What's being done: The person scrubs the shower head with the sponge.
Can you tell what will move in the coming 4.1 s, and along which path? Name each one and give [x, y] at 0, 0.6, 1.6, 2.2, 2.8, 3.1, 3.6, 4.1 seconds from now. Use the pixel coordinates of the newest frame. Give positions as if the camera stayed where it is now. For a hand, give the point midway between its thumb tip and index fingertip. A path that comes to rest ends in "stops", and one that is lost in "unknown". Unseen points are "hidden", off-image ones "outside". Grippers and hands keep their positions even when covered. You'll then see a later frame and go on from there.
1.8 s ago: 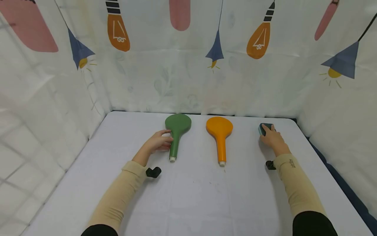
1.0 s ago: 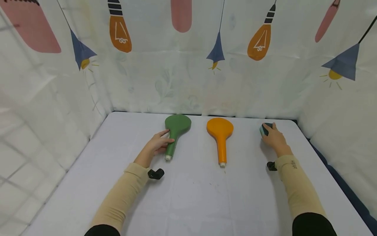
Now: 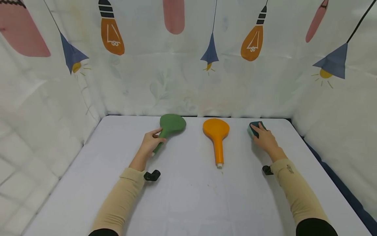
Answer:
green shower head: [168, 129] [171, 130] [181, 131] [182, 130] stops
teal scrubbing sponge: [255, 128] [247, 125] [219, 127] [212, 125] [197, 129] [195, 128] [207, 123] [196, 129]
left hand: [157, 134] [159, 136] [166, 138] [168, 138] [169, 138] stops
right hand: [249, 131] [239, 130] [211, 132] [204, 130] [190, 137] [187, 136] [201, 127] [189, 138]

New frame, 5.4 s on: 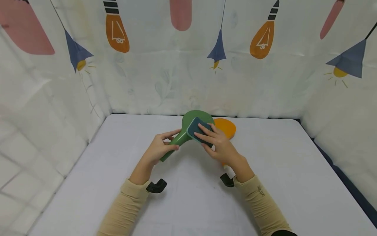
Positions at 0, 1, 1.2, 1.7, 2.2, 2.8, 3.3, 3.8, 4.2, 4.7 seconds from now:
green shower head: [186, 132] [188, 133] [189, 135] [193, 134] [193, 140] [196, 137] [194, 140] [193, 132] [187, 129] [191, 129]
teal scrubbing sponge: [199, 130] [200, 129] [199, 130] [222, 122] [200, 130] [222, 122] [201, 129] [223, 119] [203, 126] [221, 120]
left hand: [173, 139] [176, 141] [177, 142] [177, 142] [181, 145] [181, 145] [181, 146] [177, 141] [172, 138] [175, 140]
right hand: [194, 140] [194, 138] [192, 140] [214, 125] [193, 138] [214, 124] [195, 137] [217, 123] [198, 136] [213, 125]

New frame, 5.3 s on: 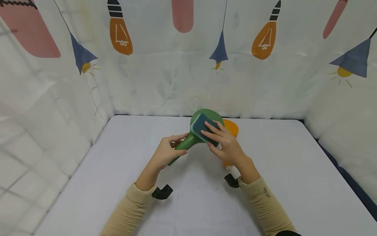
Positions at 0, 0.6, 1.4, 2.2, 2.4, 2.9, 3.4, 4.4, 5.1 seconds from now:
green shower head: [195, 134] [200, 136] [203, 140] [203, 140] [202, 137] [192, 133] [192, 129] [191, 127] [191, 126]
teal scrubbing sponge: [204, 127] [218, 122] [225, 120] [224, 121] [225, 120] [204, 127] [214, 122] [221, 117] [221, 117]
left hand: [182, 144] [185, 147] [188, 150] [188, 151] [187, 148] [182, 141] [180, 139] [178, 137] [177, 137]
right hand: [200, 138] [211, 128] [219, 124] [218, 125] [218, 124] [200, 138] [206, 130] [213, 129] [213, 128]

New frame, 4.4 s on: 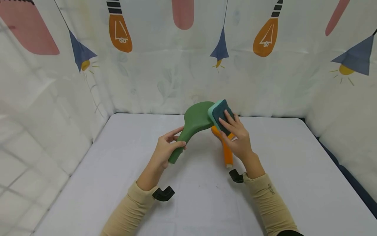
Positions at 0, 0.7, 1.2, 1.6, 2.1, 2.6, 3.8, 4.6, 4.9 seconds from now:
green shower head: [191, 125] [191, 125] [186, 127] [193, 127] [195, 128] [195, 132] [200, 135] stops
teal scrubbing sponge: [221, 115] [222, 115] [200, 129] [223, 116] [229, 116] [207, 123] [216, 119] [226, 116] [218, 117]
left hand: [178, 136] [178, 136] [176, 135] [177, 137] [179, 138] [183, 142] [183, 146] stops
right hand: [214, 127] [214, 127] [198, 141] [218, 125] [224, 121] [203, 134] [207, 128] [219, 122] [212, 126]

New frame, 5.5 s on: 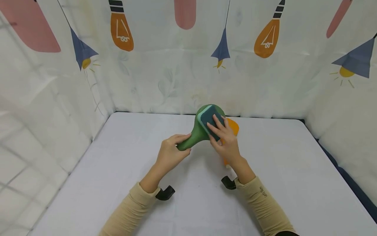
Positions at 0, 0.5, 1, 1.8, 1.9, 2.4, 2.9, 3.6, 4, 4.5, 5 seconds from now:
green shower head: [199, 132] [201, 132] [195, 129] [196, 125] [196, 124] [191, 122] [189, 121] [195, 125] [198, 129] [198, 133] [203, 137]
teal scrubbing sponge: [211, 121] [224, 117] [208, 123] [234, 118] [235, 117] [231, 117] [228, 118] [224, 117] [222, 117] [208, 126] [227, 118]
left hand: [184, 143] [185, 143] [181, 140] [180, 137] [180, 137] [179, 138] [177, 134] [179, 132] [183, 135] [184, 137] [188, 142]
right hand: [204, 131] [216, 124] [201, 133] [227, 120] [228, 120] [224, 121] [221, 122] [219, 122] [214, 124] [201, 134] [217, 124]

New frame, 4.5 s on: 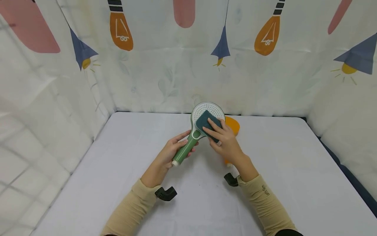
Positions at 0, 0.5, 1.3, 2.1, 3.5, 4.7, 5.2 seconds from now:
green shower head: [198, 132] [203, 136] [205, 141] [206, 144] [196, 129] [200, 138] [202, 135]
teal scrubbing sponge: [209, 125] [227, 117] [226, 119] [210, 124] [220, 121] [207, 125] [225, 118]
left hand: [184, 136] [188, 141] [191, 144] [192, 146] [181, 135] [187, 141] [187, 140]
right hand: [202, 133] [217, 122] [217, 124] [201, 133] [211, 127] [200, 134] [215, 125]

